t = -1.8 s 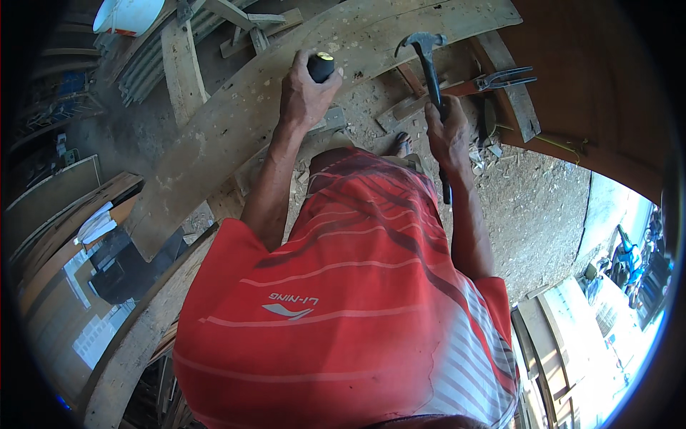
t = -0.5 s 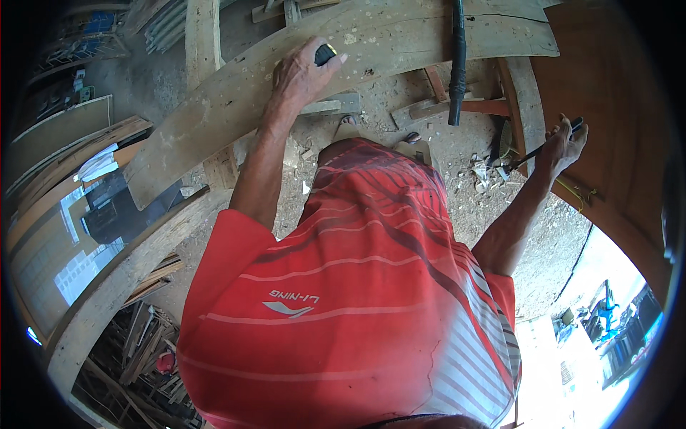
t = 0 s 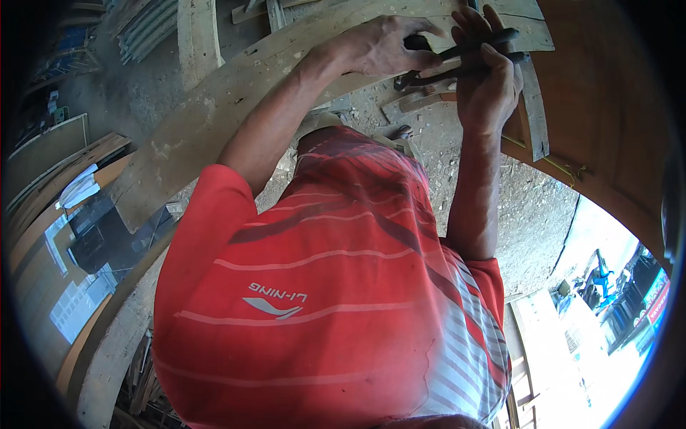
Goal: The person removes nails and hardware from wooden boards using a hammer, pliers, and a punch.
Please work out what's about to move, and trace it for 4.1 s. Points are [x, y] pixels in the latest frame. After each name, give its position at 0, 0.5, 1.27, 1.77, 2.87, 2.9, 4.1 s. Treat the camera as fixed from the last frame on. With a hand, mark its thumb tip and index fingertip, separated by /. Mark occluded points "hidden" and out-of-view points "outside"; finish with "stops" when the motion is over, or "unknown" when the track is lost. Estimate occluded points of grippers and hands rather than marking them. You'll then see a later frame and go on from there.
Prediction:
long black pincer pliers: [461, 62] [436, 52] [441, 56] [431, 63] [433, 53] [432, 54] [553, 83]
black and green screwdriver (punch): [417, 44] [416, 36] hidden hidden [335, 16] [337, 18] [333, 22]
left hand: [426, 51]/[429, 37] [431, 46]/[437, 34] [432, 54]/[448, 45] [430, 61]/[438, 59] [360, 20]/[352, 16] [360, 20]/[353, 18] [355, 28]/[344, 15]
right hand: [507, 51]/[490, 13] [451, 58]/[463, 25] [440, 46]/[462, 21] [444, 28]/[443, 35] [452, 21]/[440, 36] [448, 22]/[437, 37] [602, 120]/[583, 94]

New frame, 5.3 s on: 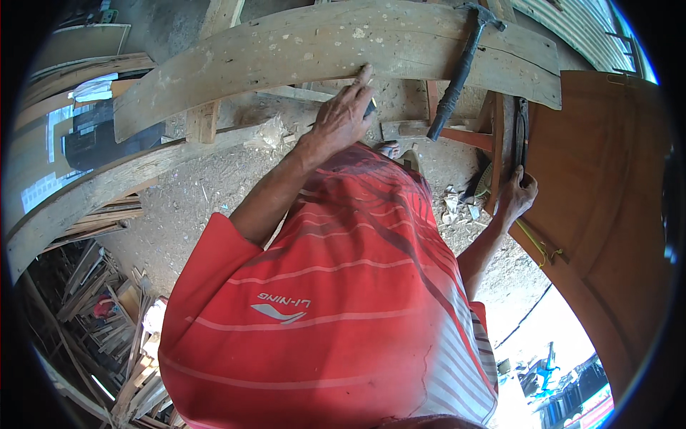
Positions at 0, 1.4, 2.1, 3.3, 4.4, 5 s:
claw hammer with black grip: [462, 71] [484, 95] [437, 58] [488, 137] [446, 145] [446, 160]
black and green screwdriver (punch): [367, 107] [323, 44] [342, 47] [355, 61] outside [356, 69]
wide curved wooden board: [338, 43] [338, 43] [338, 43] [342, 36] outside [340, 25]
left hand: [370, 112]/[370, 93] [340, 46]/[330, 34] [366, 55]/[351, 44] [339, 69]/[342, 45] outside [341, 55]/[354, 38]
right hand: [520, 168]/[525, 174] [455, 123]/[456, 118] [431, 110]/[441, 87] [478, 158]/[481, 165] [436, 162]/[444, 169] [439, 181]/[447, 181]

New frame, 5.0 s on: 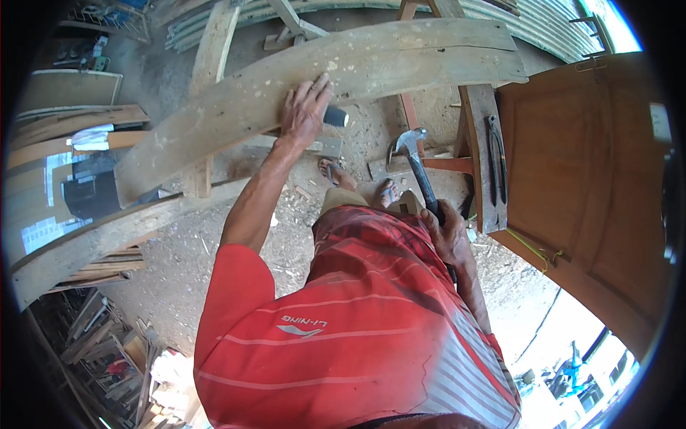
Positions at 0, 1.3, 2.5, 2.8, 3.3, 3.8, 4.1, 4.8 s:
claw hammer with black grip: [427, 191] [428, 179] [345, 79] outside [307, 16] outside [357, 88] [468, 142]
black and green screwdriver (punch): [334, 116] [307, 83] [326, 77] [322, 77] [328, 72] [330, 74] [333, 80] [315, 98]
wide curved wooden board: [316, 75] [301, 82] stops
left hand: [320, 104]/[330, 86] [328, 83]/[311, 77] [343, 85]/[320, 79] [342, 82]/[321, 77] [342, 81]/[322, 75] [347, 82]/[326, 73] [351, 86]/[328, 77] [309, 90]/[302, 90]
right hand: [424, 212]/[432, 211] [423, 195]/[435, 191] [368, 100]/[390, 91] [364, 32]/[370, 34] [254, 41]/[313, 30] [288, 52]/[326, 50] [383, 114]/[401, 100] [467, 155]/[474, 171]

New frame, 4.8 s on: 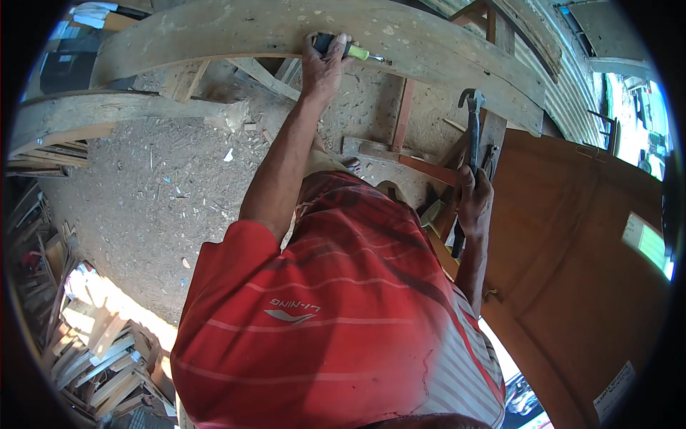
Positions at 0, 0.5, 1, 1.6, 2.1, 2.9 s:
claw hammer with black grip: [472, 156] [460, 171] [444, 155] [485, 59] [454, 58] [526, 25]
black and green screwdriver (punch): [345, 48] [356, 40] [353, 37] [363, 29] [363, 30] [373, 36]
left hand: [345, 38]/[335, 34] [367, 38]/[355, 25] [362, 36]/[359, 33] [385, 42]/[368, 31] [386, 43]/[370, 32] [393, 49]/[378, 38]
right hand: [467, 166]/[464, 183] [454, 180]/[452, 193] [439, 166]/[441, 176] [463, 86]/[468, 92] [441, 84]/[458, 93] [454, 56]/[462, 61]

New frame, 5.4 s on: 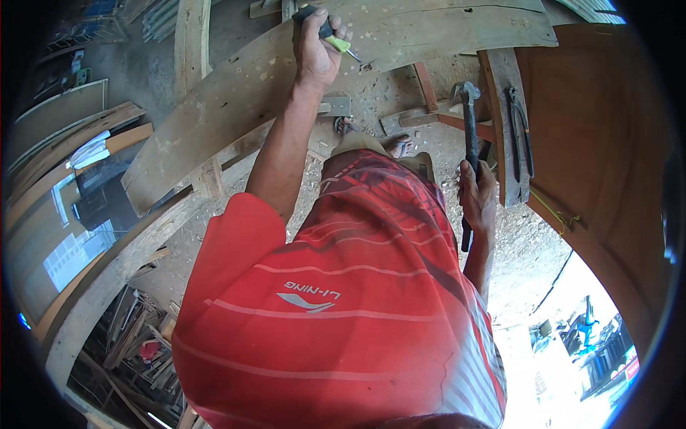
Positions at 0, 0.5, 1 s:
claw hammer with black grip: [471, 152] [481, 166] [460, 175]
black and green screwdriver (punch): [328, 35] [333, 37] [362, 28]
left hand: [333, 19]/[336, 21] [319, 13]/[331, 18] [371, 5]/[375, 13]
right hand: [465, 161]/[465, 177] [477, 174]/[476, 182] [451, 180]/[451, 192]

